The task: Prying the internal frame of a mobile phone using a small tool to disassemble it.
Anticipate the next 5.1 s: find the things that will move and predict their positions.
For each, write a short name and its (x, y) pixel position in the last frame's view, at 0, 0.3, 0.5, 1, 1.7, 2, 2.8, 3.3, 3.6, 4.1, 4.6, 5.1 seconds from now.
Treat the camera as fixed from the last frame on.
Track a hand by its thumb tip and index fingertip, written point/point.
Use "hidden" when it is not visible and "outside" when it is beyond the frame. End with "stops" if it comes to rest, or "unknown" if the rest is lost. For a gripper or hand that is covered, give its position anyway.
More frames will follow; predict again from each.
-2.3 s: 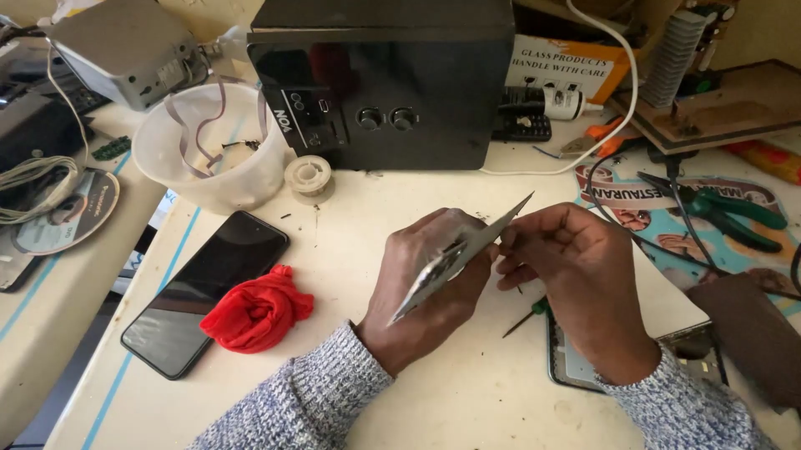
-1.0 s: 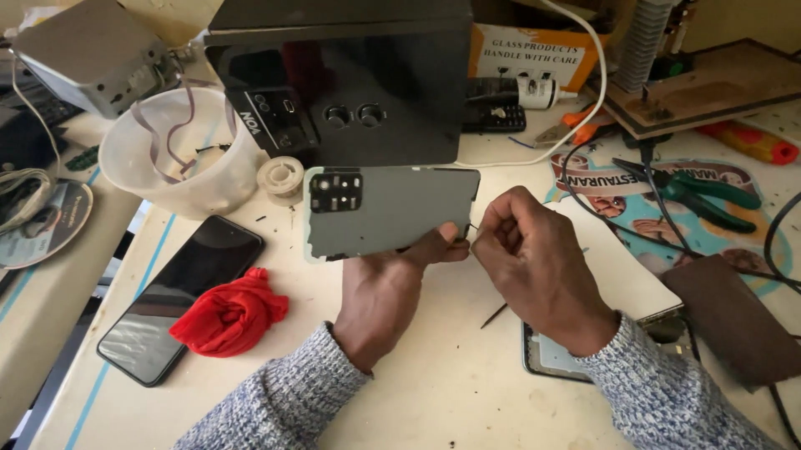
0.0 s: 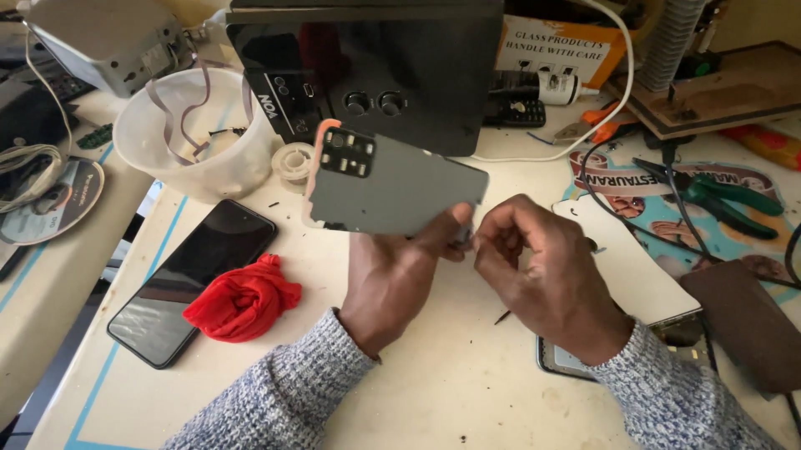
gray phone back cover: (394, 185) (347, 165) (365, 169) (398, 179) (394, 179) (396, 178) (399, 180) (407, 180) (405, 180) (387, 177) (387, 167) (467, 251)
left hand: (467, 205)/(455, 196) (426, 169)/(414, 155) (427, 167)/(414, 154) (458, 197)/(452, 227) (449, 199)/(438, 241) (451, 197)/(444, 235) (452, 198)/(447, 236) (452, 205)/(435, 250) (454, 204)/(436, 250) (441, 188)/(439, 245) (452, 186)/(450, 202) (475, 248)/(498, 202)
right hand: (480, 249)/(485, 248) (467, 267)/(475, 274) (493, 234)/(497, 257) (488, 239)/(489, 264) (470, 238)/(483, 274) (471, 244)/(488, 257) (468, 249)/(492, 248) (459, 255)/(457, 272) (465, 250)/(468, 274) (464, 244)/(467, 258) (464, 239)/(503, 233) (495, 215)/(542, 212)

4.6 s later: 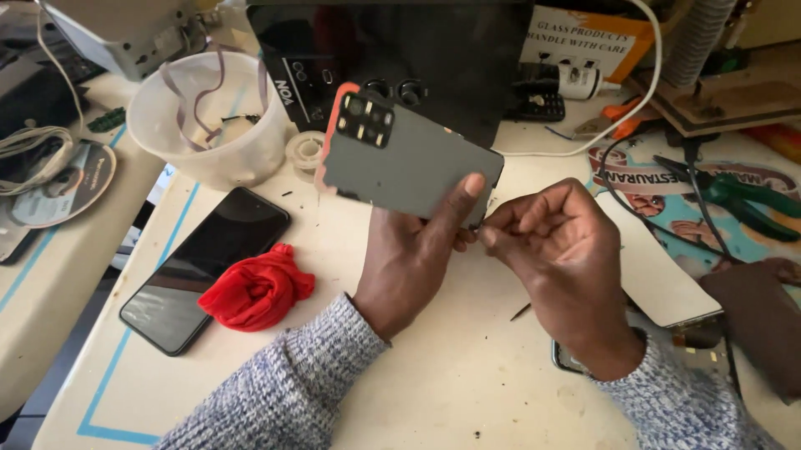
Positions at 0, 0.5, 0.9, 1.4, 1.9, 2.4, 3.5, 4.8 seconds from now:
gray phone back cover: (411, 159) (488, 247) (475, 236) (477, 233) (426, 189) (454, 210) (425, 188) (441, 162)
left hand: (478, 180)/(473, 197) (498, 244)/(524, 197) (510, 230)/(524, 216) (510, 224)/(515, 234) (487, 199)/(504, 198) (504, 235)/(499, 190) (489, 200)/(507, 189) (468, 193)/(454, 245)
right hand: (485, 235)/(526, 229) (517, 210)/(567, 209) (526, 209)/(587, 212) (539, 198)/(573, 210) (579, 182)/(568, 183) (523, 204)/(567, 201) (540, 196)/(590, 188) (483, 245)/(489, 254)

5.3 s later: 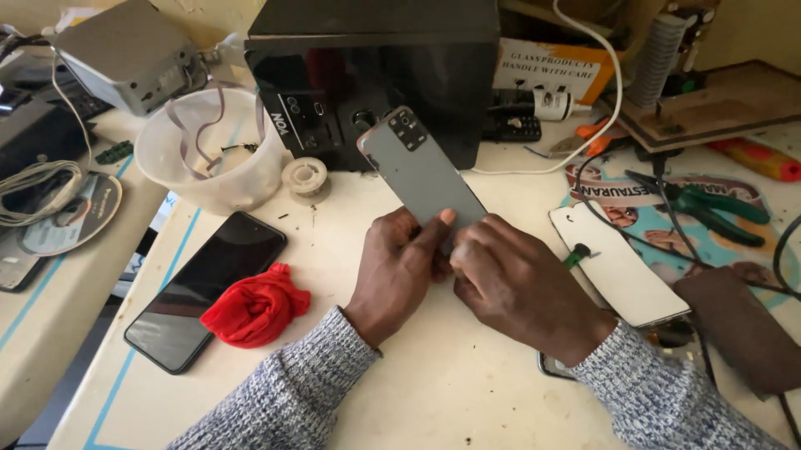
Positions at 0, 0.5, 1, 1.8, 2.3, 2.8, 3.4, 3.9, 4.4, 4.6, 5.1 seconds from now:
gray phone back cover: (424, 183) (402, 172) (409, 178) (418, 191) (411, 183) stops
left hand: (453, 214)/(435, 262) (441, 197)/(453, 222) (462, 210)/(474, 241) (458, 212)/(465, 199) (450, 207)/(457, 211) (453, 206)/(471, 232) (443, 207)/(458, 248) (443, 207)/(452, 256) (446, 208)/(419, 258) (441, 205)/(457, 249) (444, 210)/(442, 258)
right hand: (462, 260)/(465, 276) (487, 249)/(507, 248) (486, 237)/(509, 230) (492, 217)/(493, 206) (490, 228)/(486, 221) (492, 228)/(494, 247) (493, 241)/(487, 262) (485, 246)/(475, 257) (473, 247)/(473, 258) (468, 238)/(481, 237) (479, 243)/(474, 251)

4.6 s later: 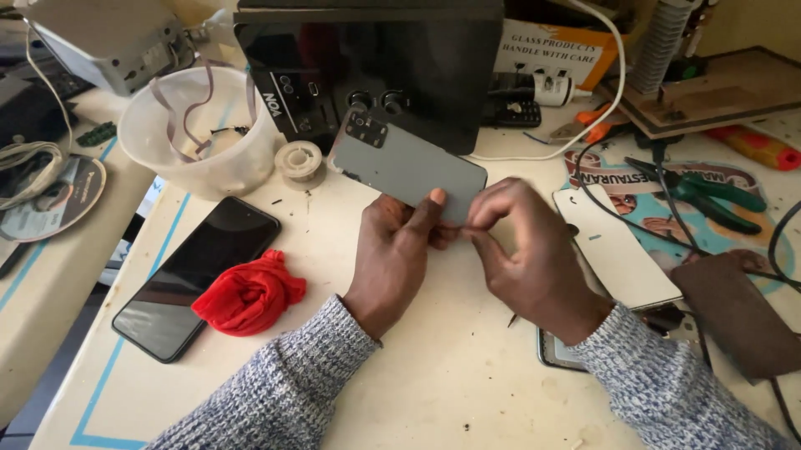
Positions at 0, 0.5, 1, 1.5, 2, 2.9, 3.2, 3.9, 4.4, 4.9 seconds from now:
gray phone back cover: (407, 166) (412, 166) (414, 167) (383, 157) (405, 161) (454, 203) (422, 176) (454, 205) (414, 170) (392, 162)
left hand: (441, 190)/(457, 235) (444, 195)/(441, 244) (447, 197)/(433, 250) (415, 176)/(432, 212) (452, 184)/(466, 183) (484, 212)/(486, 198) (469, 195)/(463, 180) (486, 214)/(489, 212) (451, 200)/(449, 179) (438, 183)/(446, 190)
right hand: (468, 223)/(482, 222) (479, 229)/(474, 237) (487, 234)/(473, 243) (479, 235)/(485, 246) (480, 206)/(489, 184) (498, 205)/(502, 206) (492, 204)/(496, 210) (494, 204)/(501, 215) (482, 225)/(475, 229) (510, 194)/(488, 224)

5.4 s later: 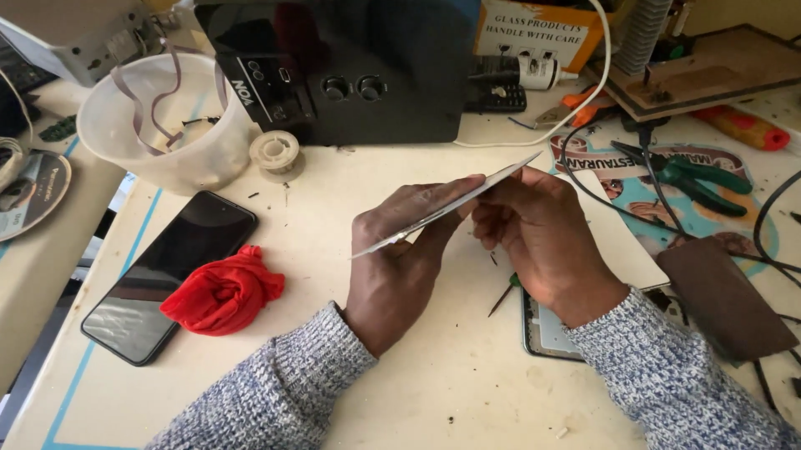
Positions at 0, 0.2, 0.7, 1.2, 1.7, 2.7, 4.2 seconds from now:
gray phone back cover: (444, 207) (444, 206) (367, 158) (371, 145) (431, 199) (358, 138) (383, 147)
left hand: (466, 209)/(475, 176) (472, 212)/(472, 197) (430, 175)/(421, 157) (425, 170)/(440, 185) (465, 200)/(469, 185) (413, 164)/(428, 170) (429, 179)/(445, 195)
right hand: (484, 188)/(486, 202) (480, 200)/(501, 206) (480, 190)/(491, 206) (483, 187)/(470, 201) (468, 189)/(467, 193) (523, 184)/(517, 201) (502, 174)/(492, 198)

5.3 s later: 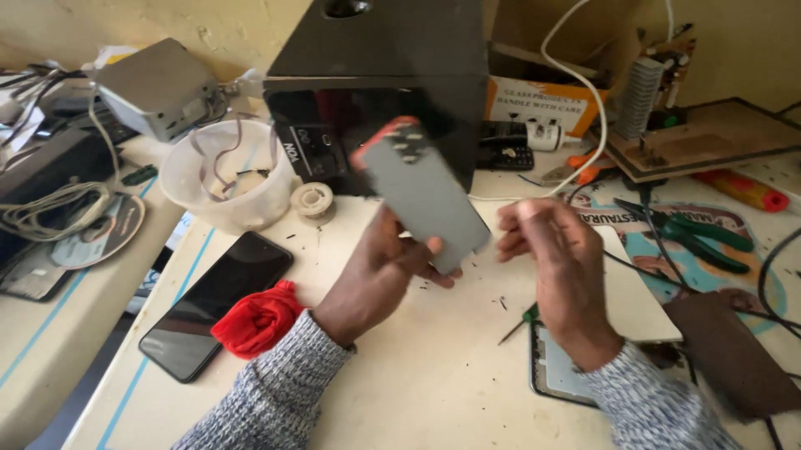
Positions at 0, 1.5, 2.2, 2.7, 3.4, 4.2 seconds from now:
gray phone back cover: (422, 196) (467, 206) (494, 223) (505, 216) (506, 212) (531, 197)
left hand: (438, 238)/(436, 208) (434, 242)/(444, 250) (445, 243)/(449, 244) (445, 243)/(449, 241) (452, 237)/(439, 240) (444, 217)/(427, 243)
right hand: (525, 208)/(507, 208) (483, 252)/(495, 257) (472, 257)/(484, 278) (483, 251)/(514, 288) (481, 244)/(521, 287) (512, 221)/(508, 234)

